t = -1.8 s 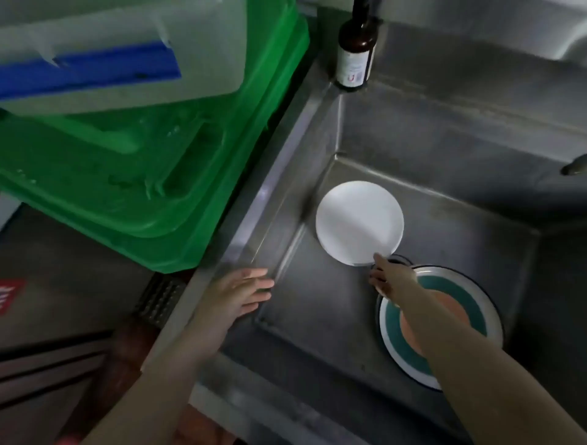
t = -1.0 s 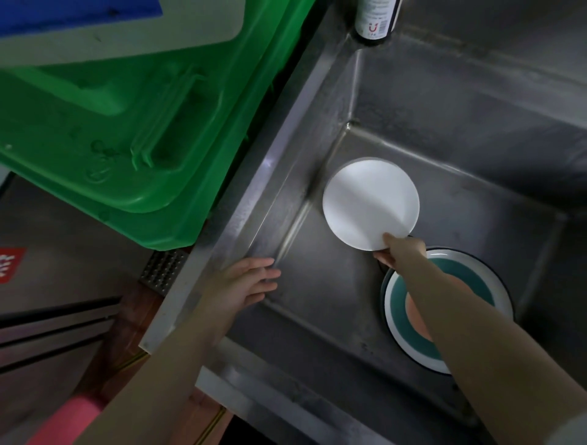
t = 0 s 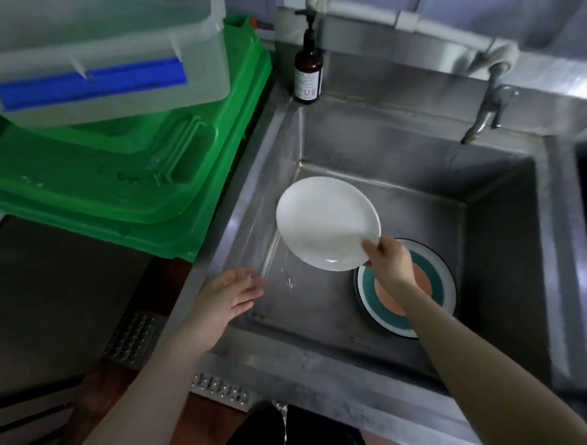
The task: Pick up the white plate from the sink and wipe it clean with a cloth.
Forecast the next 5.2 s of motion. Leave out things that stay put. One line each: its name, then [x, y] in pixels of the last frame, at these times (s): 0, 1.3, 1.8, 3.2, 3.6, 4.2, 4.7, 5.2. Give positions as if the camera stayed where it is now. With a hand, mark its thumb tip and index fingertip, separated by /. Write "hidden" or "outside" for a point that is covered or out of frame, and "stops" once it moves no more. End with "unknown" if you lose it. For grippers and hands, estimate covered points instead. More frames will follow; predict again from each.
white plate: [327, 223] [447, 393] outside [541, 383] [491, 354] [430, 310] [405, 301] [433, 312]
dark gray cloth: hidden outside outside outside [580, 442] [482, 353] [516, 375] [542, 420]
left hand: [250, 277]/[257, 271] [336, 321]/[375, 319] [540, 369]/[503, 381] [512, 398]/[526, 392] [457, 366]/[466, 355] [379, 317]/[401, 311] [334, 301]/[352, 294] [379, 338]/[382, 300]
right hand: [365, 241]/[365, 250] outside outside outside [545, 418]/[568, 378] [416, 369]/[435, 304] [465, 385]/[480, 325] [485, 392]/[501, 341]

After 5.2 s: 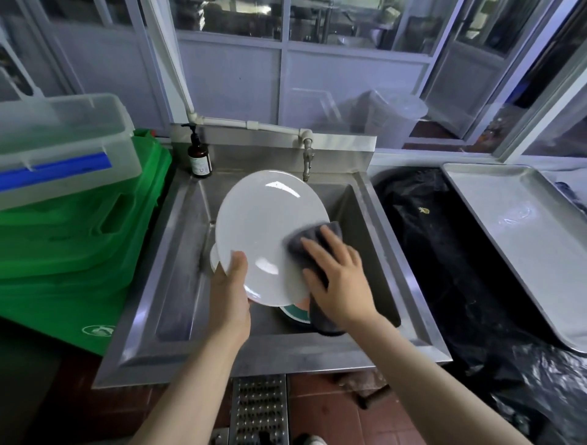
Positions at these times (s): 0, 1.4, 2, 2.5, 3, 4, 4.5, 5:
white plate: [272, 238] [294, 235] [260, 217] [247, 208] [261, 217] [298, 193] [265, 180] [247, 163]
dark gray cloth: [316, 257] [323, 220] [257, 250] [262, 241] [312, 247] [337, 264] [339, 254] [320, 202]
left hand: [242, 246]/[246, 237] [262, 236]/[277, 256] [207, 225]/[242, 221] [203, 227]/[224, 217] [225, 227]/[237, 220] [229, 208]/[237, 200] [225, 190]/[235, 176] [239, 182]/[237, 167]
right hand: [306, 267]/[303, 240] [314, 186]/[316, 152] [260, 266]/[238, 262] [268, 264]/[249, 242] [307, 235]/[300, 207] [353, 193]/[331, 186] [350, 208]/[339, 210] [299, 213]/[304, 173]

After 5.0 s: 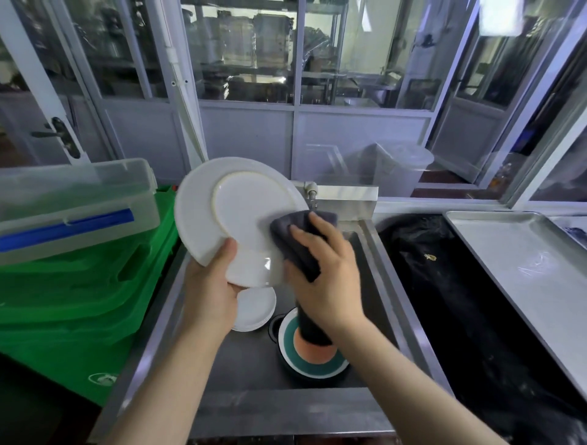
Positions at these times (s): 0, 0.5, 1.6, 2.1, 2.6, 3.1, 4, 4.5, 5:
white plate: [243, 222] [239, 222] [264, 263] [271, 271] [271, 269] [235, 242] [263, 235] [271, 247] [254, 206]
dark gray cloth: [305, 257] [306, 250] [301, 282] [253, 258] [326, 258] [271, 278] [341, 303] [361, 291] [307, 243]
left hand: [236, 238]/[234, 226] [235, 246]/[232, 230] [264, 276]/[272, 273] [269, 285]/[272, 287] [256, 284]/[263, 270] [223, 257]/[226, 245] [207, 277]/[251, 255] [219, 225]/[240, 222] [238, 216]/[240, 203]
right hand: [290, 265]/[293, 230] [307, 248]/[293, 219] [295, 247]/[276, 217] [265, 278]/[230, 266] [315, 224]/[296, 202] [269, 288]/[247, 266] [327, 231]/[316, 228] [336, 221]/[334, 229] [301, 256]/[298, 212]

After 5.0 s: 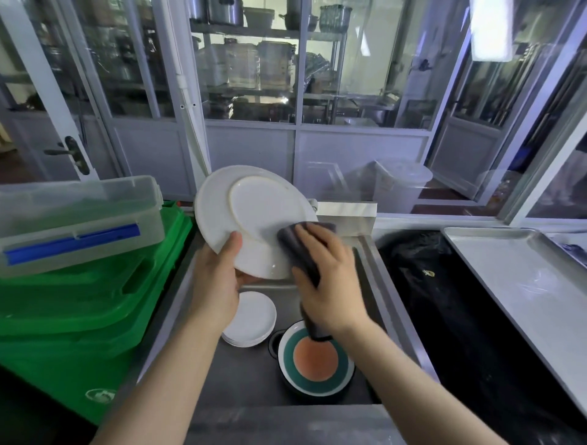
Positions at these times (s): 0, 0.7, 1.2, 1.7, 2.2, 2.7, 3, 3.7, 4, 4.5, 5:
white plate: [256, 222] [273, 244] [301, 251] [320, 257] [336, 263] [336, 277] [359, 279] [360, 288] [348, 298] [339, 320] [357, 330]
dark gray cloth: [305, 257] [300, 266] [323, 285] [330, 320] [376, 341] [403, 303] [366, 262] [371, 303] [394, 331] [427, 410] [418, 390]
left hand: [241, 231]/[242, 219] [263, 260]/[266, 246] [303, 286]/[282, 305] [315, 288]/[348, 254] [292, 259]/[301, 259] [318, 298]/[322, 287] [352, 285]/[360, 286] [356, 300]/[351, 291] [336, 308]/[340, 301] [318, 316]/[322, 312] [330, 312]/[340, 314]
right hand: [300, 270]/[297, 228] [300, 277]/[280, 247] [335, 253]/[333, 238] [334, 272]/[336, 255] [385, 282]/[377, 261] [402, 259]/[417, 258] [361, 277]/[371, 247] [380, 326]/[363, 297] [409, 349]/[386, 321] [405, 409]/[399, 384] [406, 358]/[398, 344]

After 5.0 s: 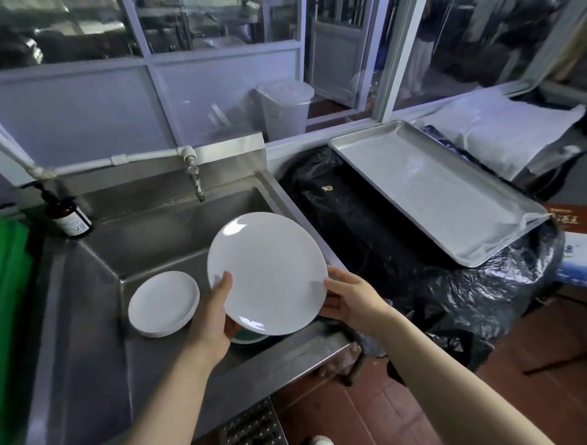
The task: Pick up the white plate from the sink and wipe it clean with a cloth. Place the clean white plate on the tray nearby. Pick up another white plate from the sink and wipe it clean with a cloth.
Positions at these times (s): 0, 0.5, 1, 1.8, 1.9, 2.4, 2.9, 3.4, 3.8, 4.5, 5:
white plate: [268, 273] [309, 239] [386, 181] [393, 151] [392, 150] [389, 153] stops
left hand: [231, 270]/[243, 268] [270, 228]/[289, 232] [336, 180]/[345, 188] [324, 179]/[330, 181] [323, 180]/[329, 182] [322, 187]/[330, 187] [280, 202]/[290, 197] [110, 305]/[127, 291] [56, 371]/[70, 355] [88, 399]/[96, 385] [91, 400]/[99, 386]
right hand: [319, 278]/[310, 269] [354, 254]/[348, 240] [419, 195]/[419, 187] [406, 166]/[410, 160] [404, 165]/[408, 159] [403, 169]/[396, 170] [366, 184]/[355, 179] [249, 255]/[238, 252] [200, 296]/[193, 299] [176, 307]/[185, 311] [189, 314]/[196, 313]

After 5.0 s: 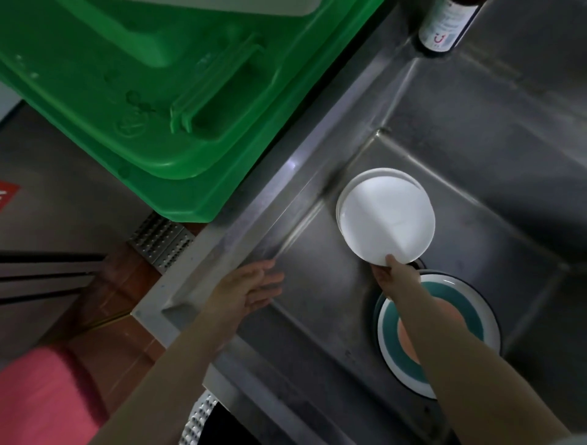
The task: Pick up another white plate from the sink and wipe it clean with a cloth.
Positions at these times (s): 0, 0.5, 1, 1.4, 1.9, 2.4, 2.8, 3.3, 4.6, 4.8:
white plate: [388, 220] [388, 219] [378, 223] [429, 299] outside outside outside outside outside outside
left hand: [261, 272]/[275, 264] [257, 272]/[272, 265] [269, 282]/[266, 247] [198, 274]/[210, 250] [153, 367]/[198, 322] [189, 437]/[235, 376] outside outside outside unknown
right hand: [382, 256]/[387, 257] [393, 260]/[397, 253] [425, 291]/[427, 283] outside unknown

